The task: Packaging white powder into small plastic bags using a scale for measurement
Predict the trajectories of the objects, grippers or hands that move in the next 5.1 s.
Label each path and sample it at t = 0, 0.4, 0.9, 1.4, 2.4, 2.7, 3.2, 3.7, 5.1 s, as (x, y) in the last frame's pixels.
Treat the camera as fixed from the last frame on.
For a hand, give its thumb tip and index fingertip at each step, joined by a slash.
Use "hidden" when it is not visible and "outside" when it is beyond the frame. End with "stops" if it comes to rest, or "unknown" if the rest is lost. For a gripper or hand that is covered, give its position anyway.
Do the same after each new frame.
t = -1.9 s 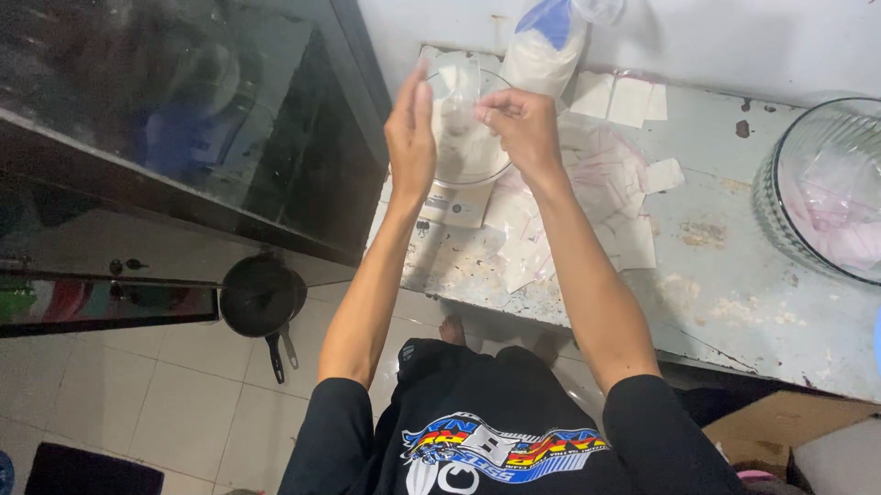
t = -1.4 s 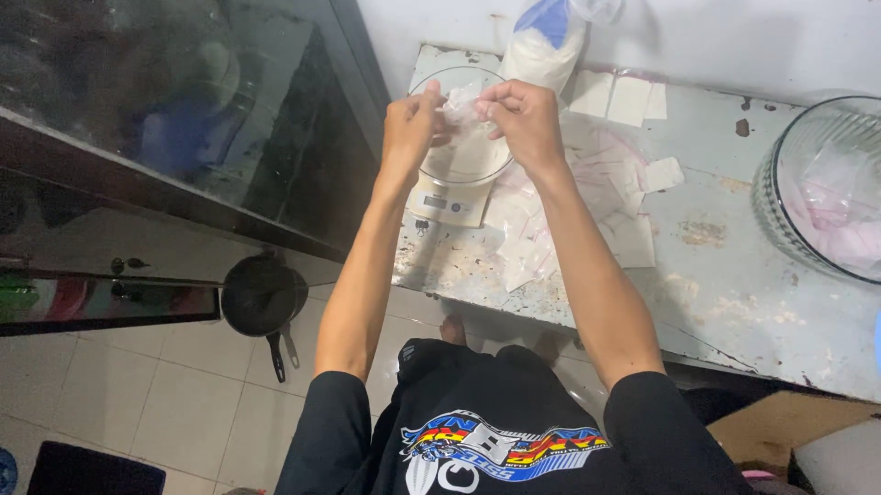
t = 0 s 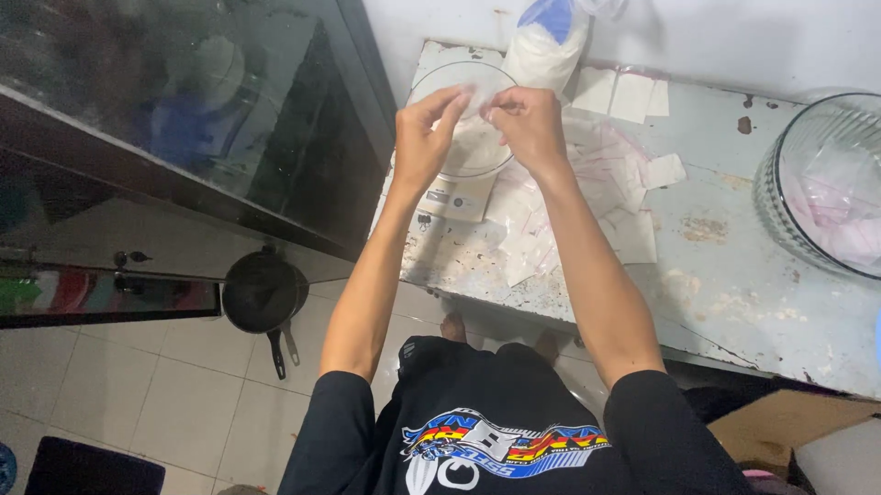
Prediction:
small clear zip bag: (472, 99) (468, 98) (471, 106) (487, 122) (673, 202) (744, 224) (833, 246) outside outside
left hand: (466, 98)/(474, 92) (451, 107)/(439, 67) (462, 129)/(438, 83) (467, 125)/(476, 125) (663, 224)/(655, 224) (727, 243)/(714, 245) (828, 236)/(819, 242) (827, 240)/(812, 240) (585, 234)/(582, 227)
right hand: (486, 113)/(481, 113) (490, 110)/(484, 110) (491, 112)/(488, 113) (499, 140)/(506, 148) (672, 231)/(673, 225) (743, 259)/(743, 259) (865, 259)/(843, 258) outside outside

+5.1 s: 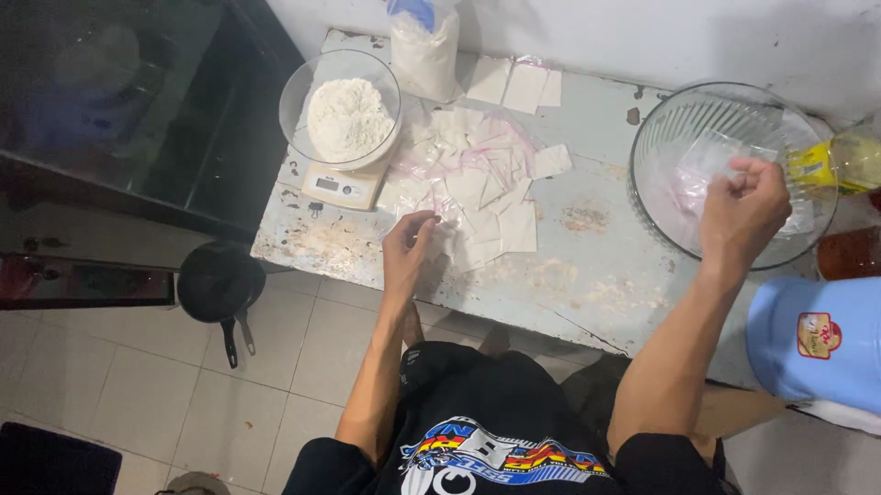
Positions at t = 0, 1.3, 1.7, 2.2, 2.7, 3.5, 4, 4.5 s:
small clear zip bag: hidden (458, 178) (461, 191) (458, 166) (476, 177) (431, 186) (422, 182) (422, 178)
left hand: (431, 221)/(437, 215) (421, 198)/(422, 185) (425, 199)/(428, 186) (460, 169)/(459, 168) (475, 176)/(475, 178) (424, 170)/(430, 170) (416, 171)/(421, 167) (413, 166)/(417, 171)
right hand: (726, 185)/(733, 167) (452, 186)/(483, 161) (475, 176)/(478, 173) (471, 167)/(465, 159) (490, 179)/(489, 169) (438, 186)/(437, 178) (432, 186)/(429, 179) (430, 172)/(435, 167)

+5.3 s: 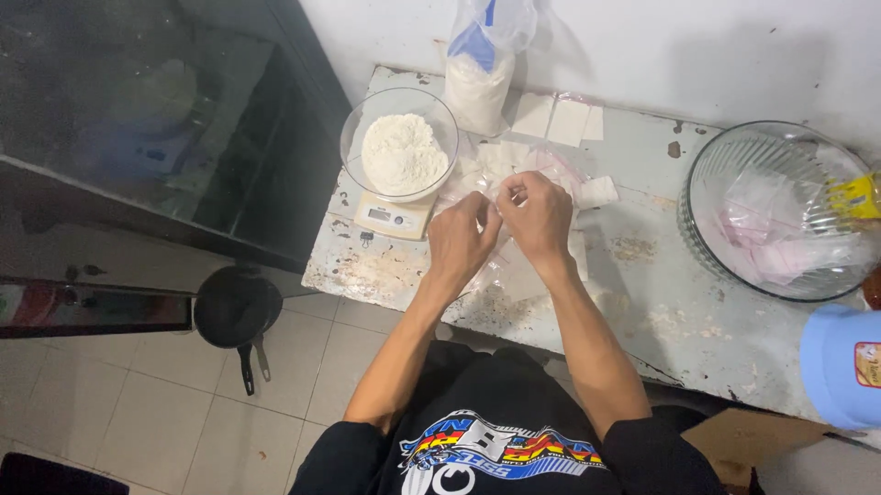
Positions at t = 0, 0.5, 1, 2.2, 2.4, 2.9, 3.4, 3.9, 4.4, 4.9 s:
small clear zip bag: (493, 206) (493, 205) (486, 199) (359, 136) (363, 135) (379, 123) (385, 136) (391, 139) (396, 138) (409, 137)
left hand: (495, 211)/(487, 217) (504, 212)/(493, 174) (498, 211)/(492, 178) (268, 116)/(326, 103) (272, 96)/(350, 97) (297, 98)/(363, 70) (359, 163)/(354, 130) (395, 163)/(362, 121) (391, 160)/(362, 121) (412, 168)/(395, 125)
right hand: (503, 193)/(505, 191) (508, 198)/(505, 190) (496, 195)/(492, 196) (392, 141)/(387, 135) (400, 135)/(389, 122) (400, 139)/(393, 143) (405, 139)/(401, 134) (410, 140)/(406, 133) (420, 135)/(417, 130) (425, 136)/(424, 130)

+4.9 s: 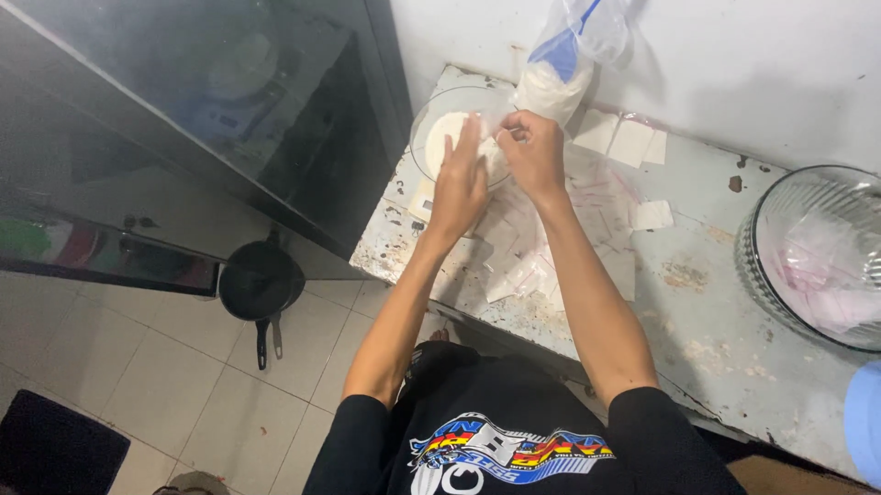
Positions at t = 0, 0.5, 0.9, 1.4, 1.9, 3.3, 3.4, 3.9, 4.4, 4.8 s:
small clear zip bag: (486, 131) (494, 122) (521, 125) (532, 127) (588, 139) (817, 271) (808, 268) hidden hidden hidden
left hand: (485, 161)/(479, 117) (474, 143)/(480, 132) (499, 143)/(501, 135) (514, 138)/(516, 138) (573, 150)/(571, 150) (696, 242)/(679, 234) (672, 247)/(653, 237) (572, 232)/(581, 220) (544, 247)/(551, 237) (557, 222)/(560, 212)
right hand: (502, 132)/(501, 126) (503, 141)/(500, 136) (530, 151)/(530, 143) (538, 146)/(541, 145) (593, 161)/(595, 168) (850, 263)/(847, 250) (840, 264)/(836, 252) (839, 249)/(865, 228) (565, 234)/(576, 222) (588, 211)/(608, 189)

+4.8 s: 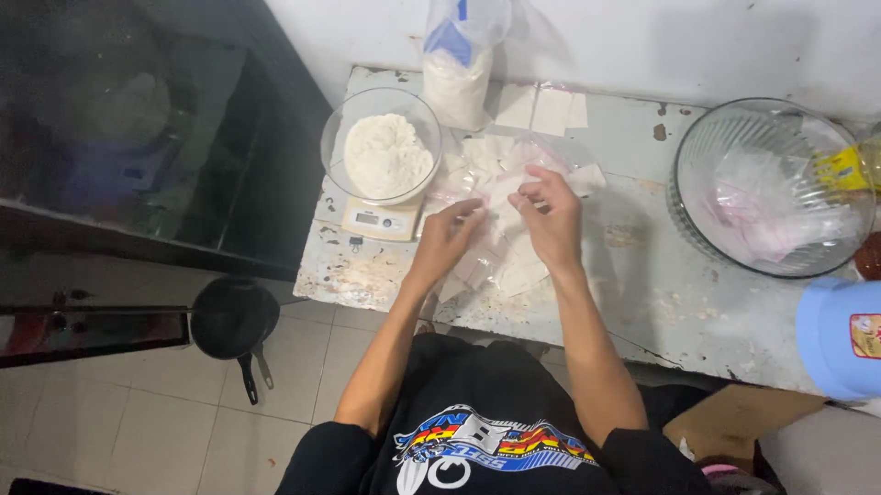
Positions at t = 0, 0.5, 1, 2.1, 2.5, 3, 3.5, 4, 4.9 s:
small clear zip bag: (505, 197) (487, 208) (490, 216) (480, 213) (475, 207) (468, 205) (466, 202) (460, 201) (373, 150)
left hand: (482, 214)/(485, 202) (483, 220)/(485, 218) (489, 211)/(478, 204) (477, 214)/(470, 219) (491, 220)/(471, 168) (486, 216)/(466, 176) (480, 212)/(462, 181) (467, 211)/(457, 184) (341, 143)/(386, 149)
right hand: (510, 197)/(526, 170) (494, 208)/(490, 201) (499, 222)/(497, 214) (488, 216)/(486, 210) (485, 196)/(489, 193) (481, 199)/(479, 194) (476, 201)/(476, 190) (459, 196)/(463, 199) (384, 146)/(385, 138)

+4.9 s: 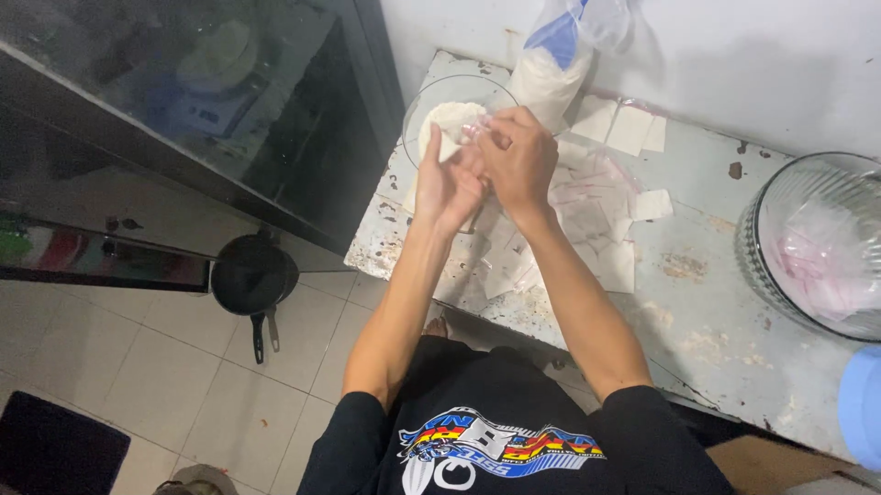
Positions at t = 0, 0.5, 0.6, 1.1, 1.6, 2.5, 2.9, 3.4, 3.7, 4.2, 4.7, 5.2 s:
small clear zip bag: (467, 138) (447, 114) (455, 112) (474, 120) (471, 126) (479, 131) (477, 130) (495, 134) (536, 132) (679, 186) (799, 246) (836, 244)
left hand: (436, 125)/(475, 139) (426, 83)/(420, 73) (438, 86)/(424, 67) (474, 107)/(455, 68) (462, 136)/(432, 91) (493, 161)/(473, 111) (481, 160)/(458, 109) (479, 153)/(466, 114) (518, 152)/(521, 146) (664, 197)/(664, 200) (785, 258)/(778, 264) (731, 256)/(719, 245)
right hand: (482, 136)/(483, 128) (489, 133)/(482, 125) (487, 131)/(483, 123) (489, 127)/(483, 127) (492, 133)/(489, 121) (495, 139)/(490, 129) (496, 141)/(489, 127) (508, 141)/(505, 130) (547, 158)/(544, 147) (676, 217)/(679, 205) (790, 277)/(784, 273) (865, 262)/(853, 255)

